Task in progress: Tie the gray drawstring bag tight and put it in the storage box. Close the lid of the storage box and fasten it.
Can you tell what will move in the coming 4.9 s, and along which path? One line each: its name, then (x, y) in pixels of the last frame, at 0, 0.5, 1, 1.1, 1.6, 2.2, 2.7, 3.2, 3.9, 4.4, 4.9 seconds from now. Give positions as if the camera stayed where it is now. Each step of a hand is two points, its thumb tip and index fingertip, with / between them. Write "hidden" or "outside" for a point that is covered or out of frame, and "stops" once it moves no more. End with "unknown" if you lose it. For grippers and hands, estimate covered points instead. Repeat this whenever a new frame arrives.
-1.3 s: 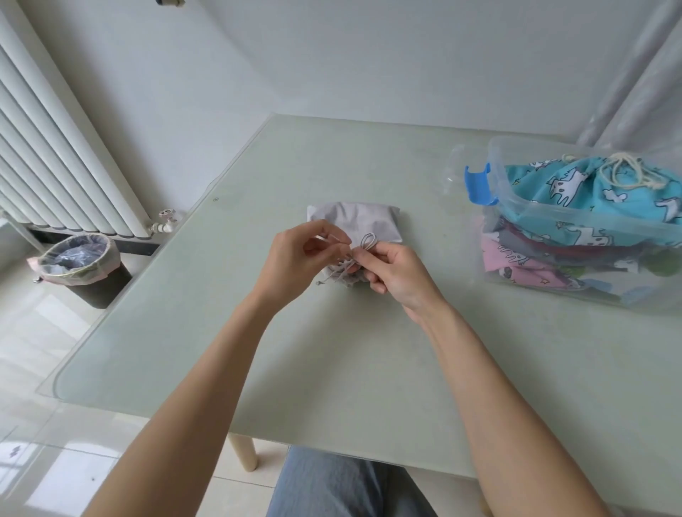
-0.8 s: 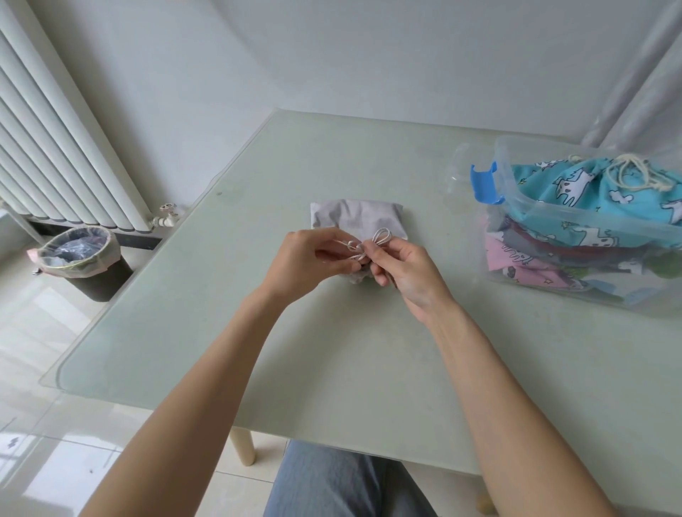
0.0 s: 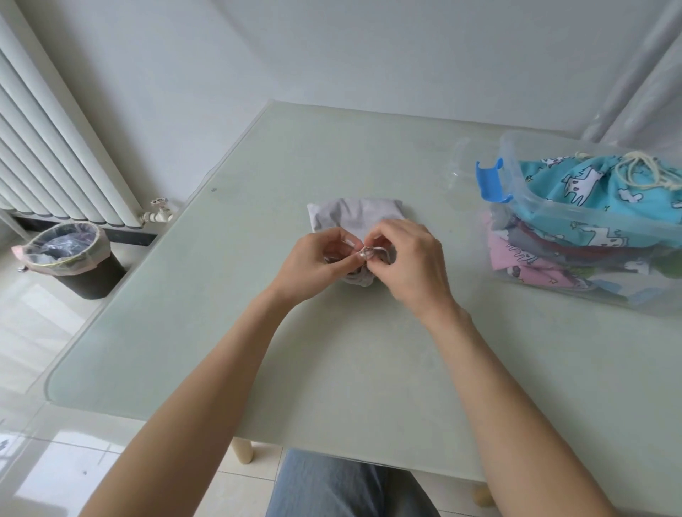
gray drawstring bag: (358, 232) (358, 233) (355, 236) (354, 235) (353, 243) (364, 255) (372, 246) (396, 243) (599, 179) (616, 181) (621, 177)
left hand: (364, 255)/(361, 253) (362, 246)/(371, 235) (333, 222)/(332, 229) (330, 219)/(329, 228) (320, 243)/(325, 247) (319, 230)/(319, 210) (358, 235)/(356, 197) (373, 209)/(375, 185) (560, 138)/(559, 103) outside/(678, 181) outside
right hand: (371, 251)/(372, 246) (383, 237)/(380, 238) (379, 244)/(384, 243) (378, 246)/(384, 245) (384, 268)/(395, 283) (417, 268)/(429, 231) (394, 259)/(398, 236) (439, 259)/(443, 224) (673, 174)/(664, 127) outside/(658, 199) outside

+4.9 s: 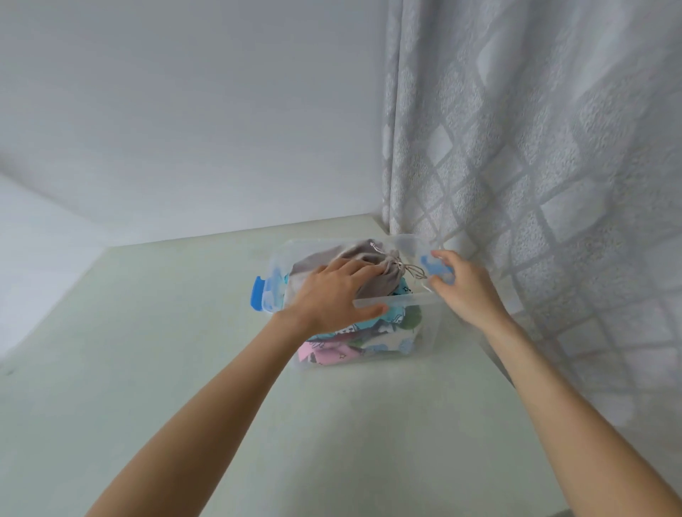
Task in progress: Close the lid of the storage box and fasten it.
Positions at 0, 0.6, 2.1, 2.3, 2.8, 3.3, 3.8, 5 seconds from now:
gray drawstring bag: (346, 269) (240, 262) (255, 259) stops
clear plastic storage box: (354, 307) (250, 296) stops
clear lid with blue handle: (289, 264) (289, 264) (248, 201) (235, 230) (246, 249) (244, 253) (244, 253) (257, 251)
left hand: (386, 303)/(385, 259) (300, 282)/(293, 258) (214, 249)/(221, 243) (211, 252)/(213, 232) (260, 270)/(258, 246) (247, 277)/(245, 259) (243, 270)/(248, 260) (165, 262)/(161, 249)
right hand: (431, 274)/(431, 250) (317, 261)/(322, 243) (282, 228)/(277, 217) (272, 256)/(264, 242) (291, 247)/(288, 238) (292, 249)/(287, 243) (308, 245)/(330, 226) (193, 259)/(207, 247)

